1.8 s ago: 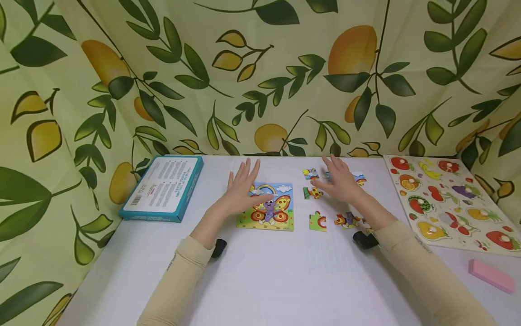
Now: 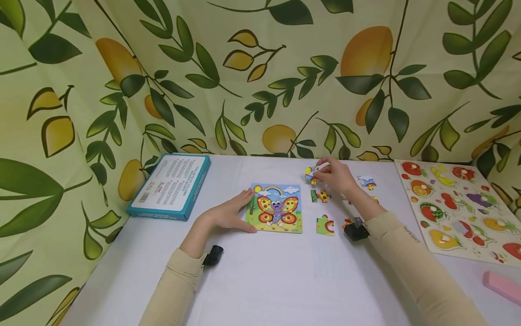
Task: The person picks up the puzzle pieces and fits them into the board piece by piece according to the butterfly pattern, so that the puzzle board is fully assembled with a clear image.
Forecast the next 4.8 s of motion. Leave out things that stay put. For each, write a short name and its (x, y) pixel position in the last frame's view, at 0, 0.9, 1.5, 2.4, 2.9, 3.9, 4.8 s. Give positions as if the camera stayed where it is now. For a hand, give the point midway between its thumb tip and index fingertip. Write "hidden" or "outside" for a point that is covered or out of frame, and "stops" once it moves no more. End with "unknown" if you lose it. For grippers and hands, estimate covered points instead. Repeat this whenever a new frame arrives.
sun corner puzzle piece: (312, 174) (260, 190) stops
blue rainbow puzzle piece: (341, 180) (341, 180) (341, 180) (341, 180) (341, 180) (343, 179) (275, 188)
right hand: (319, 170) (271, 188) (269, 187) (268, 190) (275, 182) (347, 179) (286, 182)

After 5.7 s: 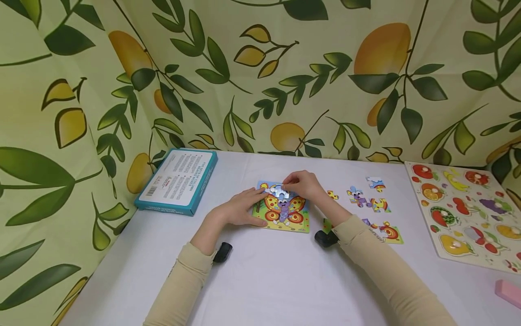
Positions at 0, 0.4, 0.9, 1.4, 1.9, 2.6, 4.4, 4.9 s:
cloud corner puzzle piece: (375, 182) (375, 182) (375, 182) (375, 182) (375, 182) (375, 182) (378, 182) (320, 178)
right hand: (286, 187) (285, 187) (283, 190) (283, 189) (283, 189) (284, 187) (384, 182) (327, 175)

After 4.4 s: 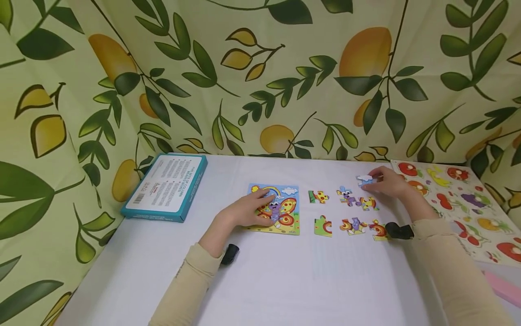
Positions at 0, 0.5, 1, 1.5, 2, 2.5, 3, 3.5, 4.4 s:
cloud corner puzzle piece: (366, 181) (309, 179) (287, 189) (288, 191) (287, 192) (288, 191) (288, 191) (288, 191) (294, 189)
right hand: (371, 181) (317, 176) (296, 186) (296, 189) (296, 190) (295, 191) (295, 191) (294, 189) (309, 185)

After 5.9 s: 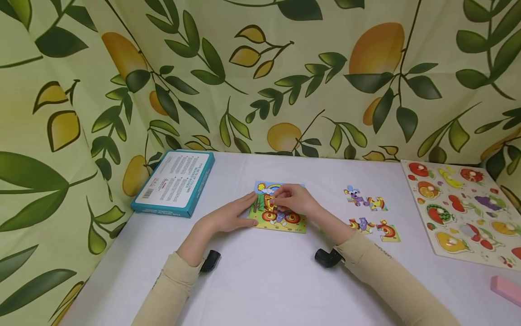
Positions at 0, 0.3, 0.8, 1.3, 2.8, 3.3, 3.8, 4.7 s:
purple butterfly face puzzle piece: (354, 196) (354, 196) (354, 196) (354, 196) (354, 196) (355, 194) (356, 193) (311, 195)
right hand: (275, 201) (272, 201) (272, 201) (272, 201) (271, 205) (326, 192) (359, 194) (320, 190)

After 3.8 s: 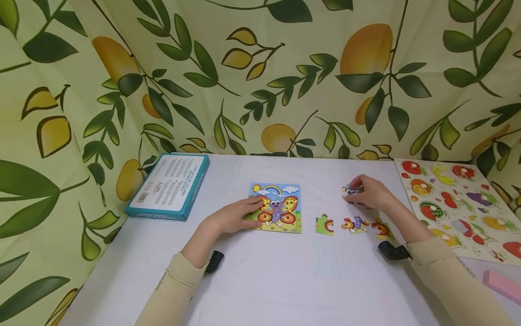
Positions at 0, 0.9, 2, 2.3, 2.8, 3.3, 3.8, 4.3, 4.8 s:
purple butterfly face puzzle piece: (351, 192) (306, 195) (275, 204) stops
right hand: (353, 193) (315, 190) (281, 201) (281, 202) (280, 202) (279, 200) (279, 201) stops

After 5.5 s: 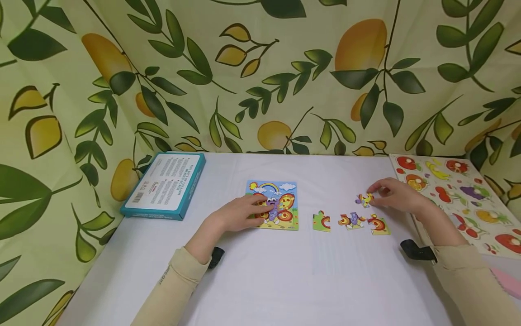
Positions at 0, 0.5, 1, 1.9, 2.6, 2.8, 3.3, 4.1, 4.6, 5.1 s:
yellow spotted wing puzzle piece: (366, 199) (364, 196) (336, 198) (286, 201) stops
left hand: (271, 216) (272, 216) (272, 216) (274, 213) (274, 212) (274, 212) (274, 212) (275, 213) (272, 214) (246, 222)

